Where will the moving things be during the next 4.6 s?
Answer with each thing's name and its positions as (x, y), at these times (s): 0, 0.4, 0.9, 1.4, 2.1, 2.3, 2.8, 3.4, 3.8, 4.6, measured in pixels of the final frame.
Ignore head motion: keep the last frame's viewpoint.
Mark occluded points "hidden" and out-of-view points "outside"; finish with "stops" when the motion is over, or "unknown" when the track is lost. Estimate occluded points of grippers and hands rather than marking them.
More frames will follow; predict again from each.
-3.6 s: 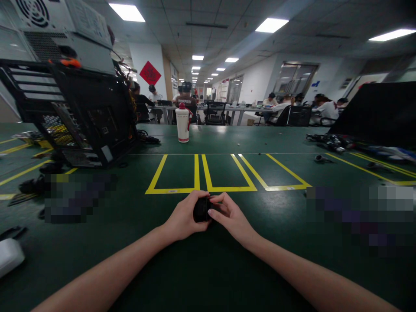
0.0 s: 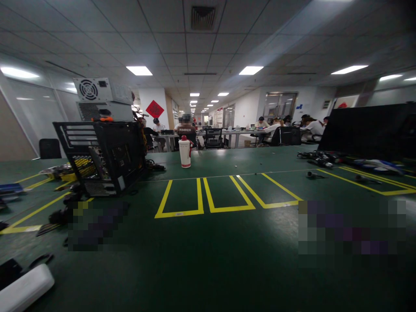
small black device: hidden hidden hidden (159, 278) (204, 216) (203, 221) stops

